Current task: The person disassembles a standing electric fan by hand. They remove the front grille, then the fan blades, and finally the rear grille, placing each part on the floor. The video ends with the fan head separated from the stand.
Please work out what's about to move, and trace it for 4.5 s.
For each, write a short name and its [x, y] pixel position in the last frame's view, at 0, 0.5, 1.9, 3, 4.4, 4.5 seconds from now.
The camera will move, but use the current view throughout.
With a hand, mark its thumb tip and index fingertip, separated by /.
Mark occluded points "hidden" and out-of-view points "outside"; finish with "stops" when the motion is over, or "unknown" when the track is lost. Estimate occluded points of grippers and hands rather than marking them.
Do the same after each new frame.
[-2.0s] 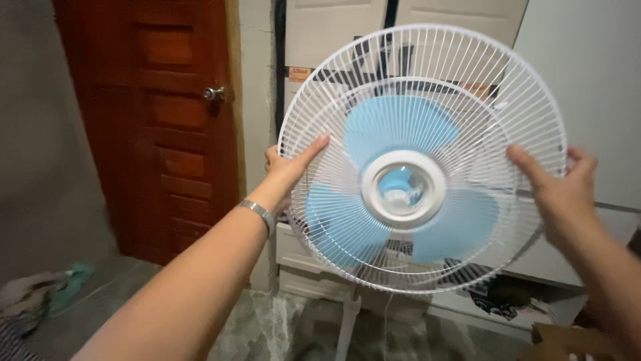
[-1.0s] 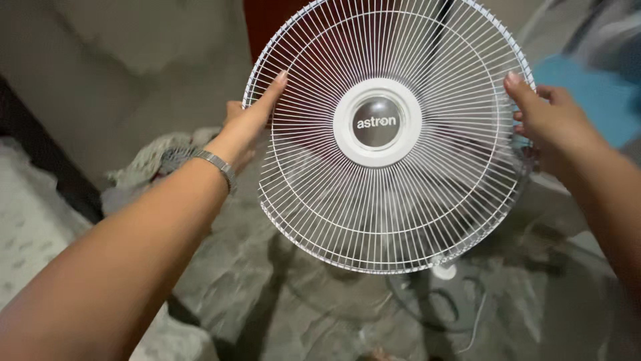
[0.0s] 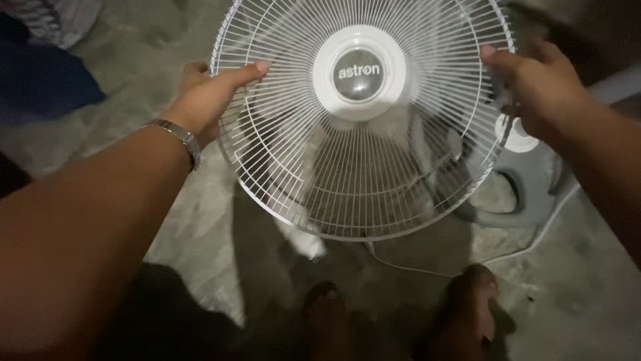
white wire front fan grille: [361, 82] [341, 133] [381, 152] stops
left hand: [262, 69]/[215, 72] [283, 117]/[243, 115] unknown
right hand: [487, 55]/[520, 43] [419, 126]/[442, 124] unknown

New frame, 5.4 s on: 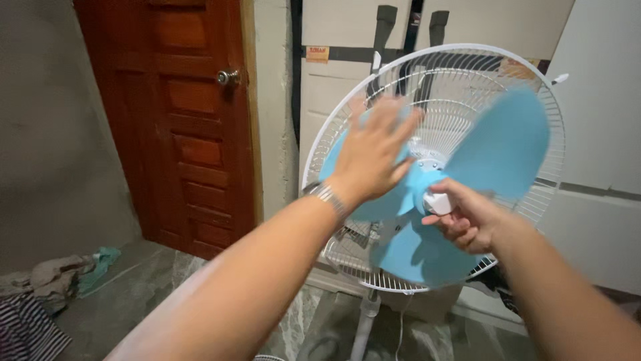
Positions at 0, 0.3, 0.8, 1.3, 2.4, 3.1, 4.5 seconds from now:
white blade lock cap: [438, 201] [440, 196] [438, 201] [429, 190] [427, 187] [418, 197] [431, 203]
light blue fan blades: [431, 193] [435, 190] [431, 195] [428, 185] [424, 186] [414, 192] [428, 204]
left hand: [413, 165]/[416, 118] [391, 176]/[340, 122] [372, 144]/[362, 136] [473, 104]/[438, 84] [318, 189]/[314, 208] [368, 178]/[316, 182] [342, 198]/[339, 192]
right hand: [432, 185]/[425, 216] [449, 179]/[421, 206] [432, 191]/[433, 221] [407, 207]/[431, 207] [413, 194]/[431, 201] [424, 184]/[403, 212] [411, 215]/[429, 234]

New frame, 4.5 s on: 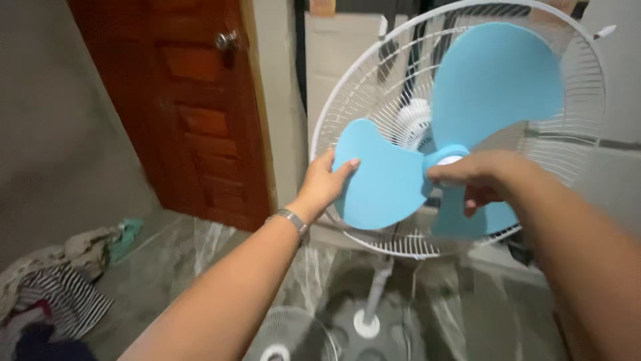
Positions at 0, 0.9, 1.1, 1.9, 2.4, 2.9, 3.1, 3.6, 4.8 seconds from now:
white blade lock cap: [450, 164] [451, 225] [453, 205] [465, 166] [468, 163] [470, 163] [480, 160] stops
light blue fan blades: [448, 165] [451, 215] [454, 195] [464, 157] [468, 155] [470, 157] [476, 159] [472, 153] [476, 152]
left hand: [356, 163]/[353, 157] [370, 190]/[363, 175] [374, 172]/[369, 160] [388, 137]/[385, 122] [390, 141]/[388, 127] [399, 140]/[398, 125] [404, 138]/[399, 124] [402, 160]/[399, 146] [393, 149]/[393, 137]
right hand: [428, 178]/[447, 197] [445, 215]/[446, 247] [445, 195]/[446, 225] [451, 168]/[457, 190] [460, 156]/[462, 178] [459, 165]/[466, 186] [464, 165]/[477, 186] [464, 164]/[491, 151] [469, 166]/[496, 147]

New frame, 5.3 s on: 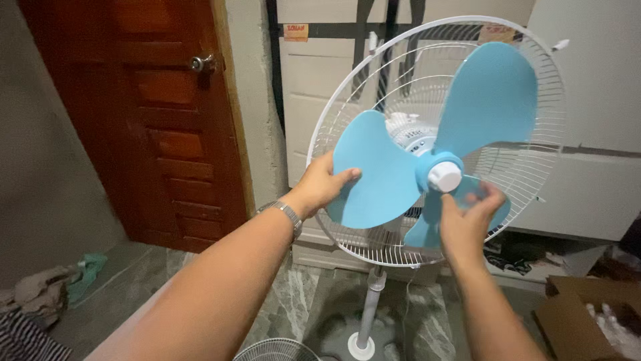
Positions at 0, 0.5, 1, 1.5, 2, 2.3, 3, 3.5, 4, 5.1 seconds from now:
white blade lock cap: [445, 176] [438, 179] stops
right hand: [446, 198]/[477, 186] [431, 187]/[456, 189] [423, 183]/[452, 172] [428, 205]/[435, 170] [426, 191]/[456, 166] [424, 185]/[444, 179] [425, 190]/[455, 195] [428, 196]/[449, 186] [432, 206]/[461, 178] [431, 176]/[457, 189]

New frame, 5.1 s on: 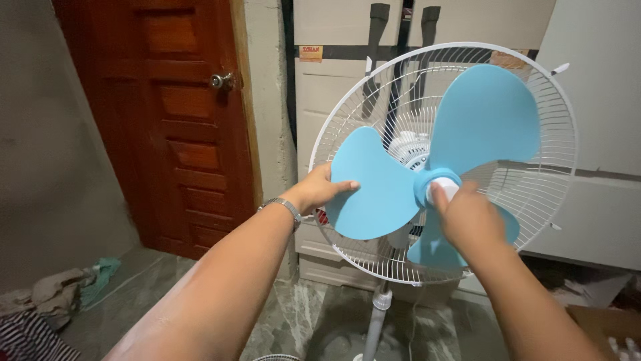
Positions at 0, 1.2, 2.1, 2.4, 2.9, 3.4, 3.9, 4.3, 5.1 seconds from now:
white wire front fan grille: [276, 358] [276, 358] [276, 358] [276, 358] outside outside [214, 360] outside outside
white blade lock cap: [443, 191] [427, 217] [307, 344] outside outside outside outside outside outside
left hand: [357, 186]/[352, 175] [338, 195]/[325, 201] outside outside outside outside outside outside outside
right hand: [436, 187]/[462, 200] [436, 198]/[423, 214] [315, 329]/[314, 337] [325, 359]/outside outside outside/[327, 359] outside/[227, 350] outside outside

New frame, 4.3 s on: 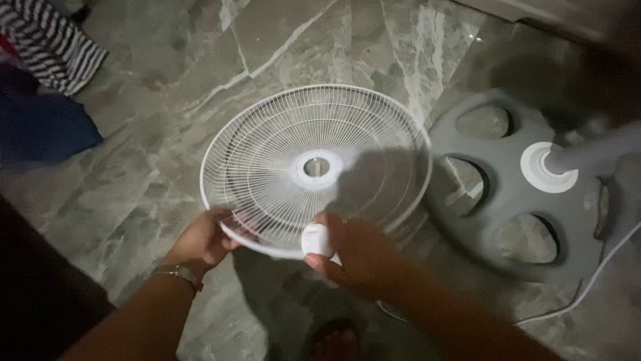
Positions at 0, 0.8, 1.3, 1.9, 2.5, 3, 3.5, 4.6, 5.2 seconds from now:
white blade lock cap: [317, 241] [349, 161] stops
left hand: [228, 205]/[244, 211] [320, 178]/[267, 166] unknown
right hand: [312, 253]/[318, 225] [410, 163]/[429, 153] unknown

